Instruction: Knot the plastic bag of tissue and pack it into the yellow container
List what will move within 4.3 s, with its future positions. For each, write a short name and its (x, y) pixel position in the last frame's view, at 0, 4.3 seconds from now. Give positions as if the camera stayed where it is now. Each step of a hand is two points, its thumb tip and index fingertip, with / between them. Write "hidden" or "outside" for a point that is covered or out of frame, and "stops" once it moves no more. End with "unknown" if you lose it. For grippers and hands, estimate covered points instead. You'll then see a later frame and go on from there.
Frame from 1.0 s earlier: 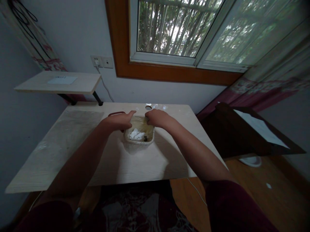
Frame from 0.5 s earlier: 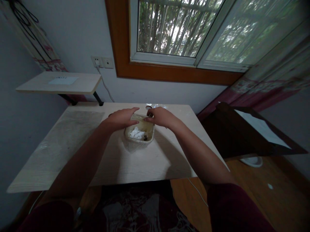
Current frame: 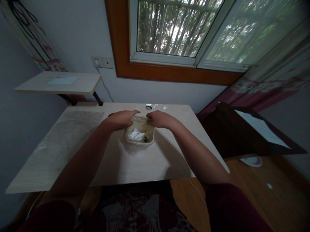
left hand: (132, 123)/(139, 112) (126, 148)/(127, 129)

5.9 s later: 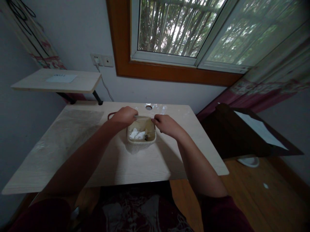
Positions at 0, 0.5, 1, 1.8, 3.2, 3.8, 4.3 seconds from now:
brown square rim ring: (116, 119) (116, 119) (116, 119) (118, 120) (145, 131) (144, 130) (143, 130)
left hand: (134, 118)/(136, 118) (134, 119)/(138, 119) (137, 122)/(136, 121) (119, 129)/(118, 126) (138, 145)/(140, 144) (135, 143)/(140, 143) (132, 128)/(135, 117)
right hand: (153, 120)/(154, 125) (147, 122)/(148, 116) (149, 126)/(148, 121) (162, 121)/(158, 121) (154, 133)/(152, 132) (166, 126)/(162, 124) (148, 136)/(151, 116)

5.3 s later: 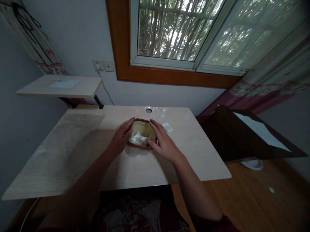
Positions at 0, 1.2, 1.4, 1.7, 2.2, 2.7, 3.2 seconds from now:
small white paper packet: (167, 127) (167, 127) (167, 127) (165, 127) (162, 127) (152, 119) (99, 120)
right hand: (147, 141)/(149, 123) (161, 130)/(159, 126) (162, 134)/(161, 130) (163, 134)/(162, 129) (166, 130)/(165, 126) (158, 122)/(157, 122) (155, 127)/(152, 120)

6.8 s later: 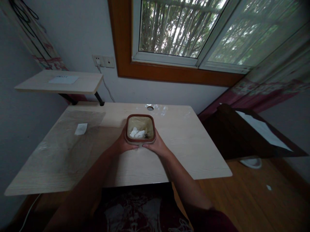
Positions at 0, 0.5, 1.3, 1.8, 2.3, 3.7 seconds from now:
yellow container lined with plastic bag: (140, 131) (136, 130) (118, 133) (65, 120) hidden (68, 119)
brown square rim ring: (140, 129) (136, 128) (117, 131) (57, 117) hidden (63, 114)
left hand: (139, 148)/(133, 125) (120, 138)/(119, 121) (106, 126)/(102, 131) (41, 118)/(43, 121) unknown
right hand: (143, 146)/(148, 125) (139, 151)/(141, 133) (141, 148)/(137, 139) stops

